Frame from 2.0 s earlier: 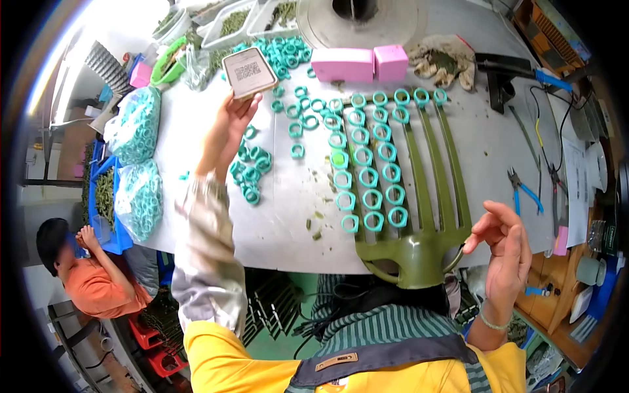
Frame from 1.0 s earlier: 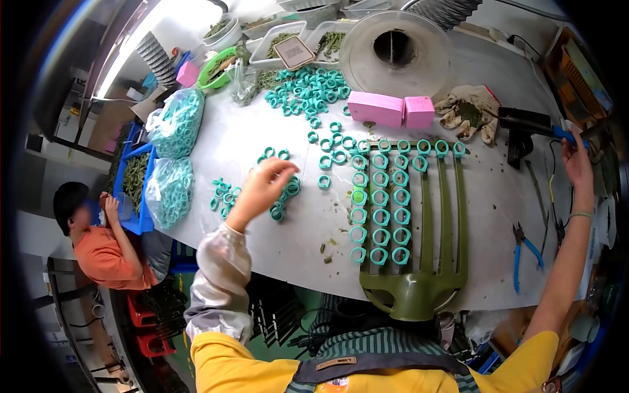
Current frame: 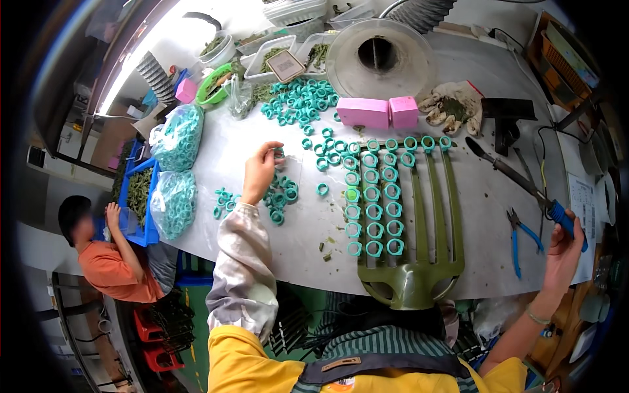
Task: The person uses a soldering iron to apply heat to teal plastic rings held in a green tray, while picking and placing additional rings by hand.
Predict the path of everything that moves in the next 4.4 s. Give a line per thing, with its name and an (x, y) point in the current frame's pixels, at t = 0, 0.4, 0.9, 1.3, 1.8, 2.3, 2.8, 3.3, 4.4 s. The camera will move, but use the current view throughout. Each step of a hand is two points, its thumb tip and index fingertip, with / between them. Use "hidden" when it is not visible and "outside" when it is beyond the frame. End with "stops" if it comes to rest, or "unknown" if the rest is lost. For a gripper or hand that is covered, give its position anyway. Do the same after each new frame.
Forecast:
blue-handled soldering iron: (536, 194) (499, 213) (485, 206) (499, 222) (499, 225) (499, 227) (497, 226) (493, 224) (502, 245)
teal plastic ring: (278, 152) (368, 167) (413, 176) stops
teal plastic ring: hidden hidden hidden hidden (272, 174) (285, 167) (401, 190) (408, 194) (413, 191)
left hand: (273, 151)/(282, 147) (370, 178)/(377, 159) (405, 184)/(416, 171) (406, 181)/(418, 165) (276, 184)/(277, 181) (291, 171)/(289, 159) (398, 201)/(407, 185) (409, 201)/(417, 187) (327, 204)/(330, 191)
right hand: (576, 222)/(568, 213) (544, 228)/(533, 224) (521, 215)/(508, 214) (540, 229)/(529, 229) (548, 235)/(536, 235) (550, 236)/(539, 236) (540, 231)/(528, 232) (531, 230)/(520, 229) (547, 248)/(536, 250)

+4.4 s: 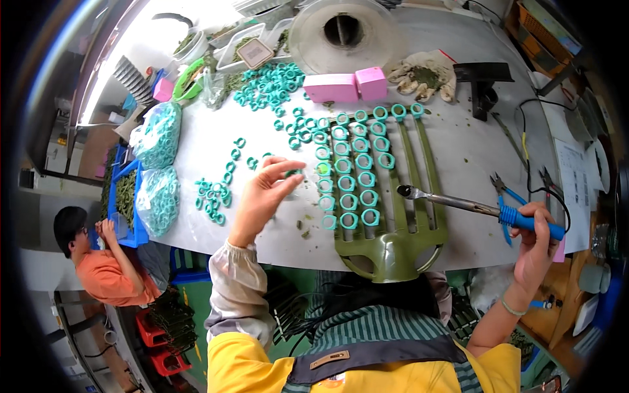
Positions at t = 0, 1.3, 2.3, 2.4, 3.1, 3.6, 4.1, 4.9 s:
blue-handled soldering iron: (486, 209) (492, 219) (494, 226) (496, 227) (497, 236) (496, 229) (499, 225) (498, 232)
teal plastic ring: (295, 172) (391, 178) stops
teal plastic ring: hidden (296, 160) (400, 198) (394, 196) stops
teal plastic ring: hidden hidden hidden hidden hidden hidden (292, 138) (369, 204)
left hand: (301, 180)/(305, 167) (303, 167)/(300, 157) (395, 208)/(405, 192) (378, 194)/(385, 177) (294, 212)/(298, 197) (334, 193)/(339, 172) (298, 140)/(291, 132) (363, 219)/(377, 201)
right hand: (539, 214)/(527, 216) (545, 223)/(534, 225) (547, 224)/(534, 229) (547, 227)/(535, 232) (552, 235)/(540, 237) (549, 231)/(538, 232) (552, 229)/(541, 229) (551, 235)/(540, 237)

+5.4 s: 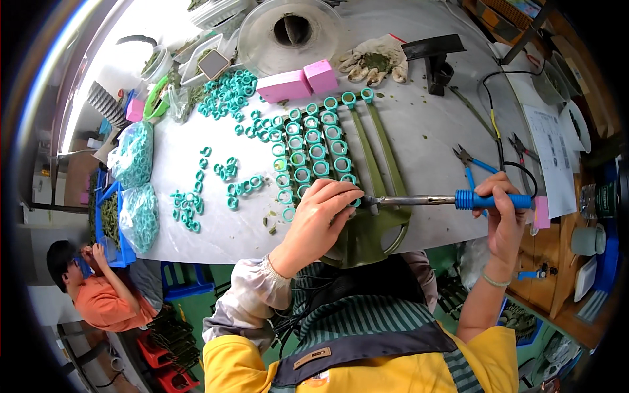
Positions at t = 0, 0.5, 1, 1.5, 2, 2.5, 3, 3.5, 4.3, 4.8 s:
blue-handled soldering iron: (444, 200) (474, 205) (468, 168) (430, 129) (453, 141) (463, 151) (467, 151) (462, 151) (437, 141) (461, 161)
teal plastic ring: hidden hidden (261, 146) (352, 113) (346, 113) stops
teal plastic ring: hidden hidden hidden hidden hidden hidden hidden (222, 151) (351, 130) (351, 127)
left hand: (352, 212)/(362, 194) (263, 180)/(268, 163) (264, 152)/(266, 136) (353, 121)/(359, 107) (268, 114)/(268, 107) (189, 196)/(192, 188) (201, 163)/(195, 155) (230, 154)/(229, 147) (351, 140)/(358, 125) (226, 157)/(217, 152)
right hand: (497, 188)/(486, 194) (532, 198)/(521, 201) (526, 167)/(513, 169) (478, 127)/(465, 130) (509, 141)/(495, 143) (524, 154)/(511, 153) (529, 155)/(516, 155) (521, 151)/(506, 153) (485, 138)/(473, 144) (520, 156)/(507, 161)

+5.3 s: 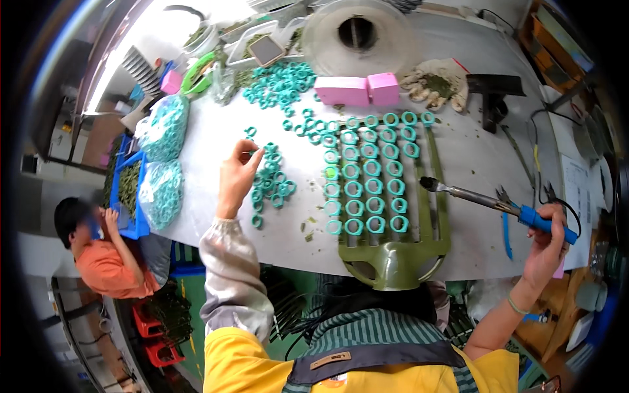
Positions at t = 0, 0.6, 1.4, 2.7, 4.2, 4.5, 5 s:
blue-handled soldering iron: (505, 207) (489, 195) (505, 215) (505, 224) (511, 182) (510, 195) (511, 196)
teal plastic ring: (253, 152) (414, 167) stops
teal plastic ring: hidden hidden (265, 158) (418, 184) stops
left hand: (262, 154)/(259, 151) (413, 176)/(422, 162) (267, 163)/(269, 157) (332, 144)/(335, 135) (430, 142)/(436, 128) (278, 144)/(264, 148) (412, 159)/(419, 146)
right hand: (559, 216)/(544, 219) (533, 204)/(522, 205) (557, 222)/(545, 224) (555, 227)/(543, 232) (552, 196)/(541, 195) (557, 207)/(544, 208) (555, 210)/(543, 208)

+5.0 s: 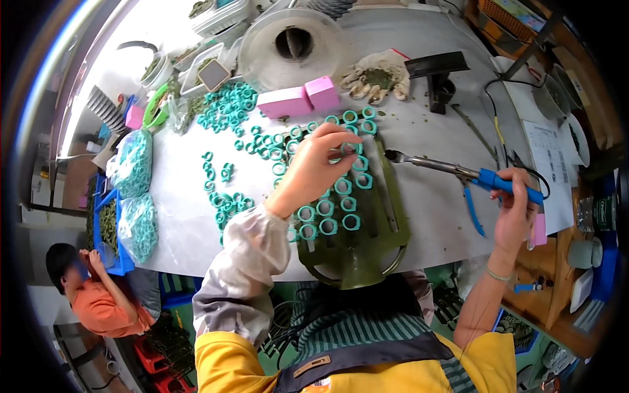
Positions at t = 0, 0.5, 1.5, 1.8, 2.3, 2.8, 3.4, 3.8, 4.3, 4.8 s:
blue-handled soldering iron: (467, 173) (463, 169) (478, 187) (462, 180) (485, 195) (481, 198) (465, 195) (487, 206) (487, 207) (481, 217)
teal plastic ring: (351, 148) (377, 145) stops
teal plastic ring: hidden hidden (338, 163) (378, 157) stops
teal plastic ring: hidden hidden hidden hidden hidden (250, 170) (384, 177) stops
teal plastic ring: hidden hidden hidden hidden hidden hidden hidden hidden (237, 165) (284, 183)
left hand: (355, 157)/(360, 143) (373, 151)/(380, 138) (338, 171)/(347, 155) (378, 166)/(385, 151) (347, 143)/(349, 130) (255, 172)/(252, 166) (383, 185)/(392, 170) (354, 157)/(357, 142) (238, 170)/(231, 163) (285, 192)/(291, 175)
right hand: (518, 178)/(505, 178) (510, 172)/(497, 174) (529, 192)/(515, 194) (508, 184)/(496, 184) (534, 198)/(523, 201) (535, 201)/(522, 204) (511, 196)/(499, 196) (538, 208)/(527, 213) (540, 211)/(527, 213) (536, 219)/(524, 222)

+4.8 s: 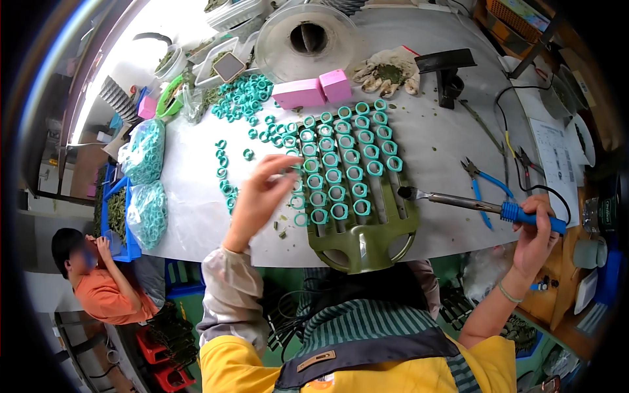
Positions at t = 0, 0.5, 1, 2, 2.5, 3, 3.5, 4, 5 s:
blue-handled soldering iron: (487, 206) (460, 195) (485, 209) (505, 211) (506, 212) (502, 212) (498, 210) (501, 213) (490, 204)
teal plastic ring: (294, 169) (379, 186) (377, 184) (377, 184) (377, 184) (377, 184) (377, 184) (377, 184) hidden
teal plastic ring: hidden hidden hidden hidden hidden hidden hidden (248, 145) (400, 183)
left hand: (295, 178)/(301, 162) (377, 195)/(386, 179) (258, 138)/(261, 127) (259, 138)/(257, 122) (272, 133)/(264, 133) (260, 136)/(260, 139) (250, 137)/(251, 140) (242, 141)/(248, 142) (397, 191)/(406, 175)
right hand: (542, 208)/(530, 212) (508, 192)/(497, 195) (537, 205)/(527, 210) (561, 210)/(550, 218) (562, 214)/(551, 219) (557, 212)/(547, 218) (552, 210)/(540, 215) (554, 212)/(542, 215) (538, 204)/(527, 207)

